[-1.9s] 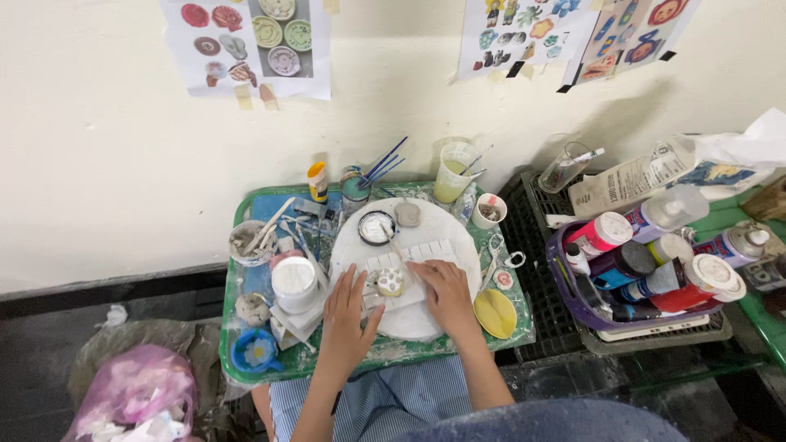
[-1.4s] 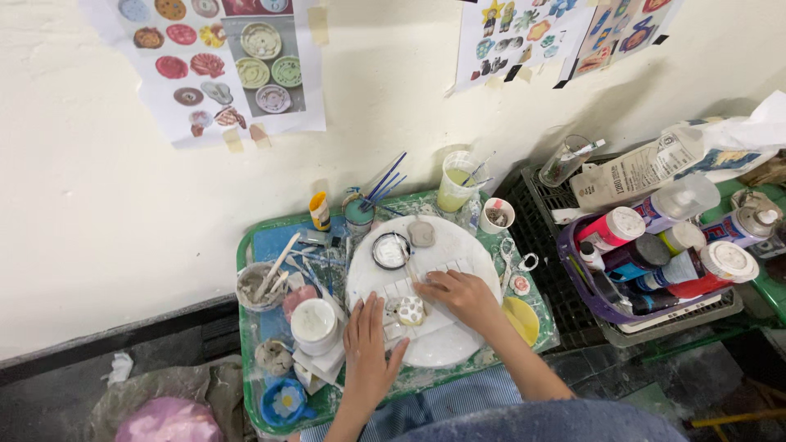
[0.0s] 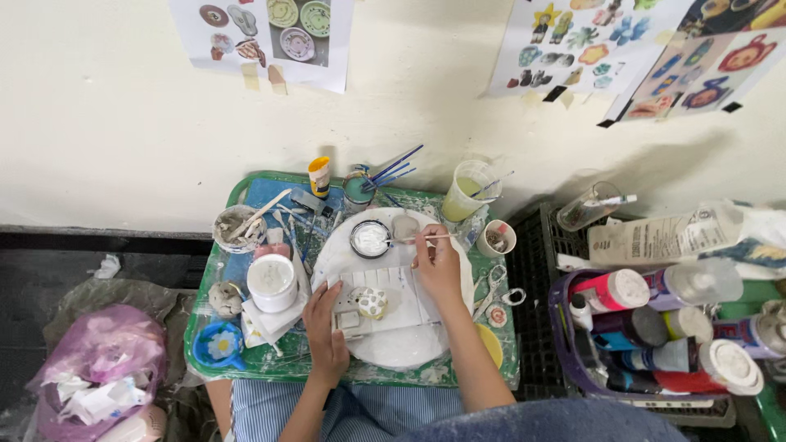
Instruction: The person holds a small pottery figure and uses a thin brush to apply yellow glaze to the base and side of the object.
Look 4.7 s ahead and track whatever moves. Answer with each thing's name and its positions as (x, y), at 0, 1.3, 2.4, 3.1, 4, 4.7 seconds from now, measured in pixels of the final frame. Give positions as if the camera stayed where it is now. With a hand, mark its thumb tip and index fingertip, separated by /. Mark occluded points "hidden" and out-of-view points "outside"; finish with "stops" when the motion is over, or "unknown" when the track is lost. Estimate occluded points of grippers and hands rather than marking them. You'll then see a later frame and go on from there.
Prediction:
thin wooden paintbrush: (424, 237) (431, 238) (286, 248) (427, 229) (469, 291) (439, 342)
left hand: (336, 325)/(336, 287) (329, 313)/(336, 278) (335, 317)/(337, 289) (333, 313)/(344, 284) (346, 309)/(341, 281) (339, 327)/(344, 299)
right hand: (417, 236)/(422, 236) (424, 235)/(423, 234) (277, 256)/(284, 249) (424, 224)/(416, 226) (452, 283)/(448, 285) (428, 335)/(433, 335)

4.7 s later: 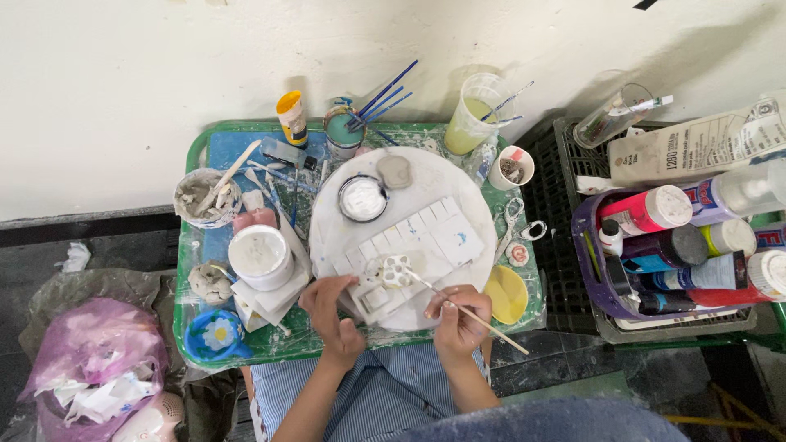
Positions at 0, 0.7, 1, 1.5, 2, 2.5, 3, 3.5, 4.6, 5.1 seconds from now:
thin wooden paintbrush: (465, 311) (481, 342) (489, 341) (486, 339) (486, 339) (486, 336) (485, 340) (499, 317) (504, 319) (516, 297)
white rectangular ridged board: (410, 257) (431, 251) stops
left hand: (349, 314)/(348, 279) (366, 299)/(359, 276) (371, 294)/(361, 276) (370, 294)/(362, 275) (371, 294)/(362, 276) (370, 293)/(361, 275) (370, 292)/(361, 274) (370, 293)/(361, 273) (370, 293)/(362, 275) (431, 306)/(407, 254)
right hand: (452, 303)/(456, 301) (472, 331)/(475, 320) (478, 325)/(477, 316) (468, 317)/(470, 310) (468, 316)/(470, 310) (471, 314)/(472, 307) (466, 317)/(467, 310) (487, 304)/(484, 297) (488, 299)/(484, 292) (515, 284)/(502, 281)

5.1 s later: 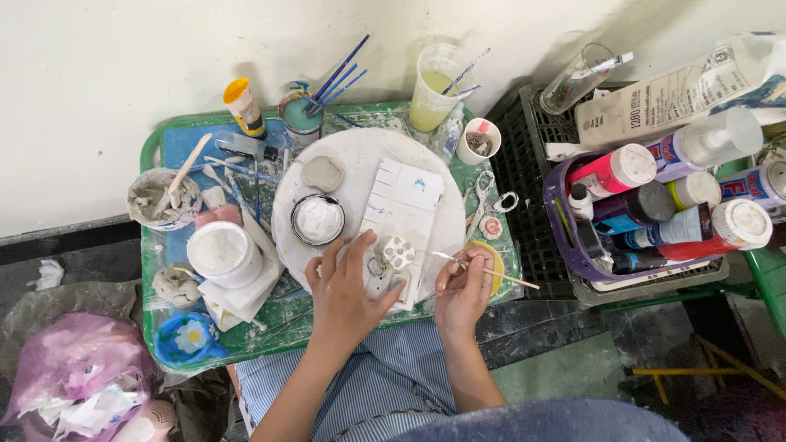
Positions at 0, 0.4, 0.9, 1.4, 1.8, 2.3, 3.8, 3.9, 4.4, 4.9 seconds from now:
small yellow and white pottery figure: (398, 253) (397, 250) (396, 252) (397, 253) (397, 254) (384, 187) (362, 187) stops
thin wooden paintbrush: (484, 270) (483, 267) (480, 267) (463, 294) (465, 285) (468, 187) (447, 191) stops
left hand: (398, 286)/(368, 236) (370, 273)/(364, 264) (373, 241)/(382, 240) (397, 287)/(397, 227) (393, 282)/(398, 226) (390, 206)/(354, 133) (373, 197)/(341, 159) stops
right hand: (482, 257)/(469, 255) (480, 256)/(468, 255) (476, 255)/(463, 255) (443, 284)/(437, 283) (448, 280)/(450, 280) (451, 179)/(441, 185) (411, 183)/(414, 182) (416, 183)/(418, 183) (412, 186)/(414, 184) (418, 184)/(419, 183)

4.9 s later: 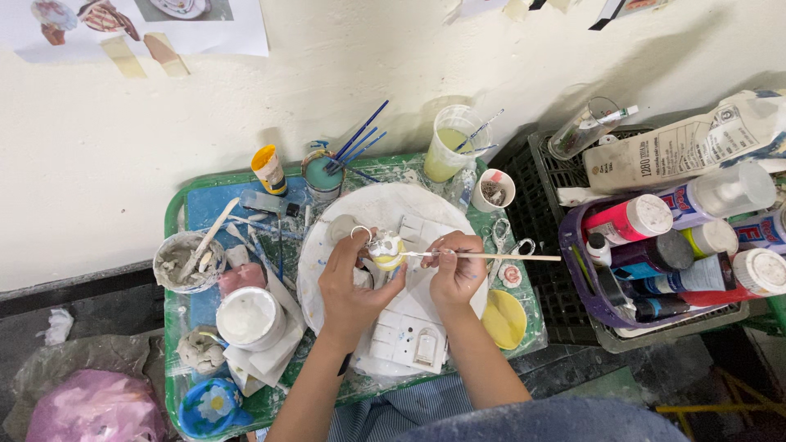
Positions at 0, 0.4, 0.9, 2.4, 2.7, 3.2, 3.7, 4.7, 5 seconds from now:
small yellow and white pottery figure: (387, 250) (387, 251) (390, 253) (379, 251) (336, 232) (324, 227) (330, 233) stops
thin wooden paintbrush: (479, 255) (475, 256) (476, 253) (488, 246) (403, 242) (387, 247) (414, 183) (411, 195) (412, 195)
white rectangular ridged board: (414, 295) (414, 295) (414, 295) (414, 295) (414, 295) (414, 295) (403, 302) stops
left hand: (401, 265)/(372, 229) (401, 267)/(373, 231) (403, 269)/(374, 231) (392, 266)/(359, 231) (349, 243)/(310, 215) (339, 237)/(302, 212) (346, 241)/(307, 216) (353, 246)/(317, 217) (353, 246)/(317, 218)
right hand: (447, 248)/(447, 246) (441, 250)/(442, 249) (441, 248)/(443, 246) (461, 235)/(458, 238) (387, 247)/(385, 248) (364, 267)/(370, 262) (389, 184)/(385, 191) (382, 207)/(376, 210) (380, 209)/(376, 211)

